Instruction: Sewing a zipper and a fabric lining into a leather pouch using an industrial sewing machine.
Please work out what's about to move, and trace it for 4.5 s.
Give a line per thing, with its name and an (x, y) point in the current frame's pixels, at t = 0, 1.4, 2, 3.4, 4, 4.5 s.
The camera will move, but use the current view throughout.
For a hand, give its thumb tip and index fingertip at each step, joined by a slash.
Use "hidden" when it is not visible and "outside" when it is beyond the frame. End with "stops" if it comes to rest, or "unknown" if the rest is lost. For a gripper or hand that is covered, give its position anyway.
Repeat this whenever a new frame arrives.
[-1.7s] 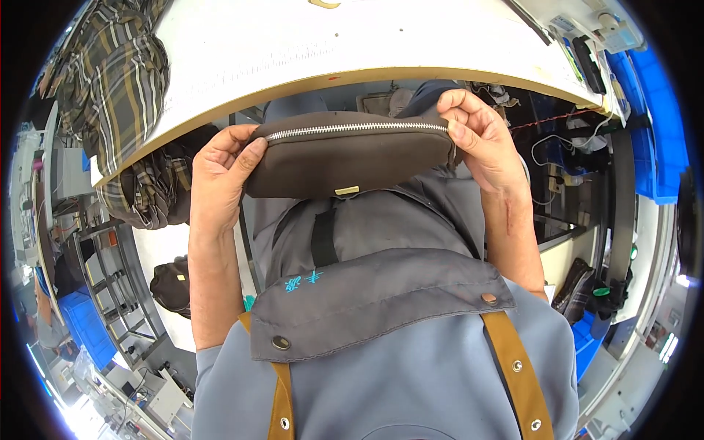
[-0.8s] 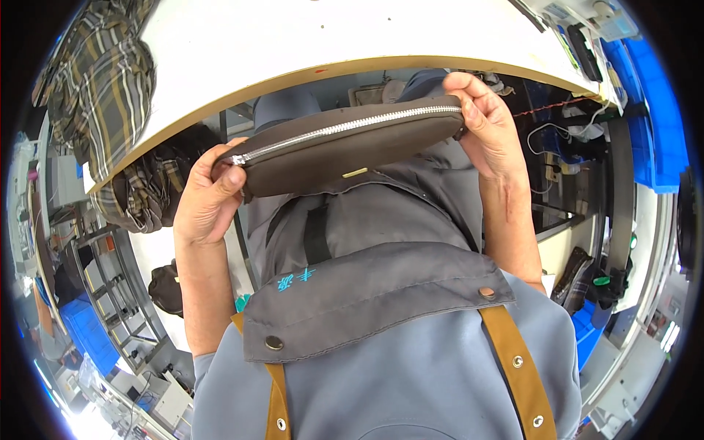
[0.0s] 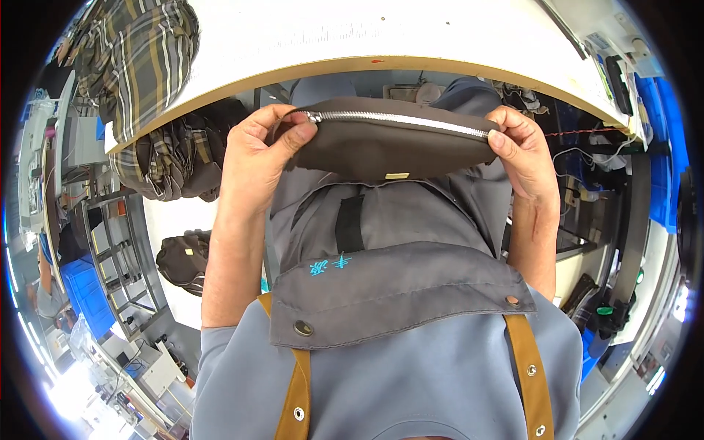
brown zippered pouch with plaid lining: (396, 141) (402, 162) (406, 161) (398, 147) (396, 139) (384, 137)
left hand: (312, 128)/(305, 119) (317, 190)/(325, 179) (335, 168)/(351, 148) (348, 125)/(348, 117) (267, 119)/(290, 111) (245, 107)/(281, 92)
right hand: (488, 135)/(486, 135) (500, 119)/(489, 109) (458, 160)/(447, 141) (430, 141)/(430, 135) (511, 119)/(488, 112) (518, 99)/(485, 101)

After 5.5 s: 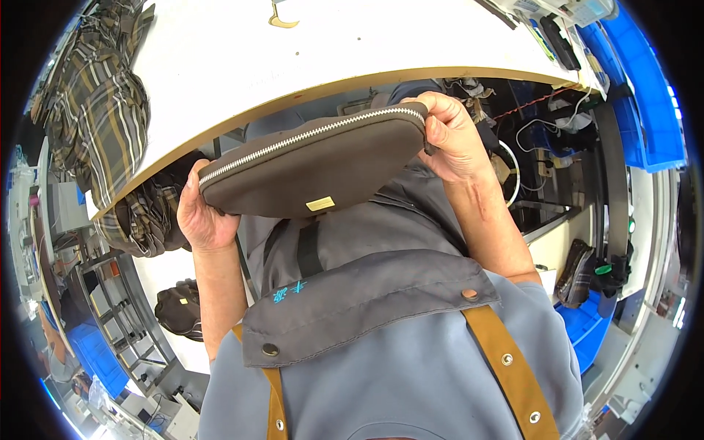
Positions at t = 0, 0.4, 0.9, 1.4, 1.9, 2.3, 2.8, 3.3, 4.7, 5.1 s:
brown zippered pouch with plaid lining: (315, 163) (307, 168) (308, 170) (309, 180) (304, 208) (298, 200) (299, 195) (299, 189) (324, 182) (330, 173)
left hand: (186, 178)/(203, 174) (184, 178)/(201, 185) (182, 186)/(203, 184) (196, 183)/(224, 171) (305, 203)/(297, 197) (285, 205)/(270, 209) (260, 200)/(248, 208) (256, 206)/(253, 192) (265, 214)/(268, 201) (294, 191)/(302, 186)
right hand: (434, 122)/(408, 114) (413, 141)/(393, 135) (419, 129)/(392, 134) (403, 140)/(386, 143) (363, 166)/(369, 161) (371, 155)/(375, 154) (384, 146)/(384, 150) (383, 158)/(381, 147) (383, 193)/(393, 172) (383, 190)/(396, 165)

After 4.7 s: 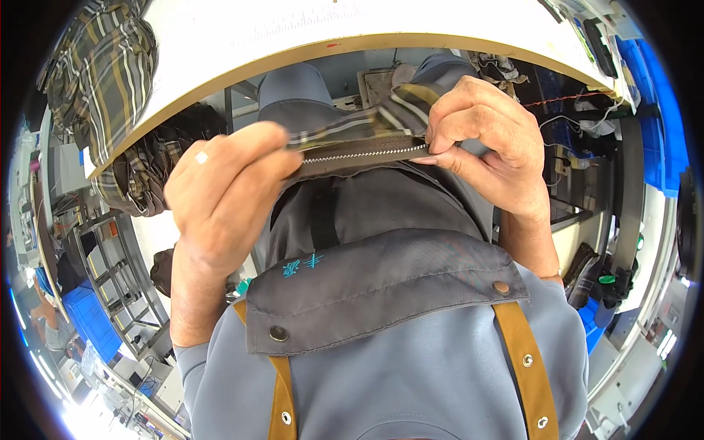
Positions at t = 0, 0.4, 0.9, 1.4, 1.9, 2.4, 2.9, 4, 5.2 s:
brown zippered pouch with plaid lining: (357, 141) (365, 131) (346, 127) (362, 121) (364, 134) (359, 146) (352, 145) (362, 107) (363, 123)
left hand: (283, 172)/(289, 156) (320, 148)/(332, 142) (329, 161)/(357, 162) (331, 160)/(344, 169) (327, 147)/(336, 146) (319, 152)/(308, 140) (313, 149)/(301, 144) (230, 139)/(217, 167) (294, 103)/(287, 94)
right hand: (422, 162)/(439, 140) (424, 158)/(441, 133) (410, 158)/(417, 143) (414, 162)/(417, 149) (407, 154)/(420, 137) (414, 146)/(418, 131) (429, 123)/(434, 119) (470, 95)/(483, 92) (479, 93)/(490, 77)

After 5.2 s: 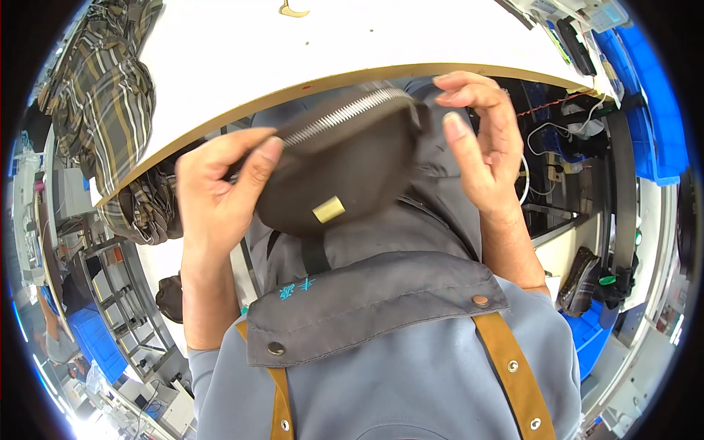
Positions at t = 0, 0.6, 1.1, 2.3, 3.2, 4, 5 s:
brown zippered pouch with plaid lining: (336, 159) (372, 171) (353, 161) (352, 171) (279, 102) (286, 72) (288, 41)
left hand: (273, 147)/(268, 137) (344, 152)/(332, 97) (324, 128)/(329, 104) (315, 129)/(318, 122) (292, 3)/(283, 6) (316, 0)/(313, 1) outside
right hand: (443, 119)/(451, 102) (387, 120)/(370, 123) (390, 128)/(365, 110) (387, 128)/(380, 132) (353, 146)/(342, 136) (342, 67)/(340, 18) (335, 21)/outside

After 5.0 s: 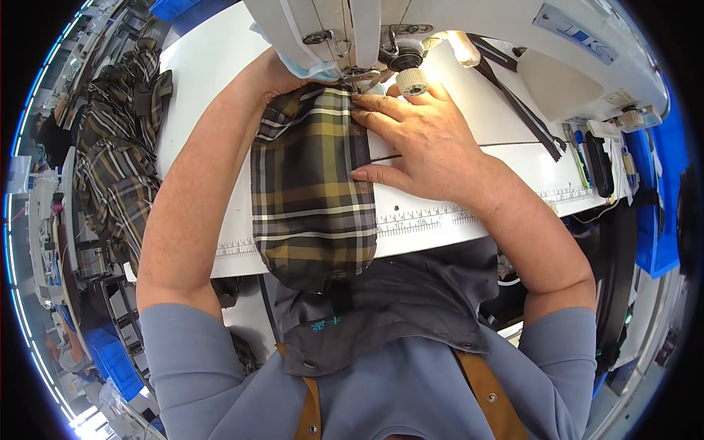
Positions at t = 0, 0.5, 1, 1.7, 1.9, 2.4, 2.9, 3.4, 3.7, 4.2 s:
brown zippered pouch with plaid lining: (313, 185) (311, 183) (322, 192) (317, 187) (317, 185) (313, 184) (311, 181) (308, 154) (303, 161) (300, 168)
left hand: (348, 84)/(358, 47) (352, 74)/(354, 45) (343, 137)/(344, 109) (345, 138)/(360, 111) (346, 137)/(362, 111) (348, 137)/(365, 111) (346, 135)/(360, 111) (367, 237)/(354, 171) (328, 231)/(339, 190) (329, 223)/(346, 195)
right hand: (361, 172)/(369, 118) (361, 169)/(371, 114) (367, 167)/(378, 121) (367, 162)/(383, 122) (368, 160)/(385, 120) (593, 108)/(588, 92) (508, 132)/(508, 123) (572, 148)/(577, 140) (583, 153)/(589, 144) (588, 148)/(588, 143)

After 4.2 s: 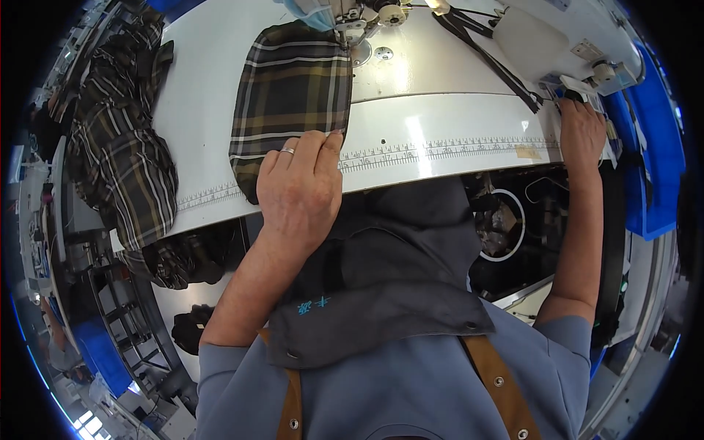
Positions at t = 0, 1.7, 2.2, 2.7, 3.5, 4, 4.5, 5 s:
blue and green thread snips: (562, 107) (378, 84) (376, 88) (378, 87) (372, 87) (372, 87) (374, 87) (373, 77)
left hand: (317, 163)/(335, 131) (345, 119)/(335, 118) (338, 122)/(334, 124) (349, 153)/(337, 141) (335, 162)/(331, 129) (332, 153)/(336, 130) (334, 155)/(340, 125) (337, 159)/(344, 127)
right hand: (567, 107)/(566, 104) (376, 100)/(368, 82) (368, 103)/(365, 84) (368, 104)/(366, 85) (363, 104)/(363, 87) (364, 105)/(365, 87) (365, 107)/(368, 87) (364, 97)/(370, 77)

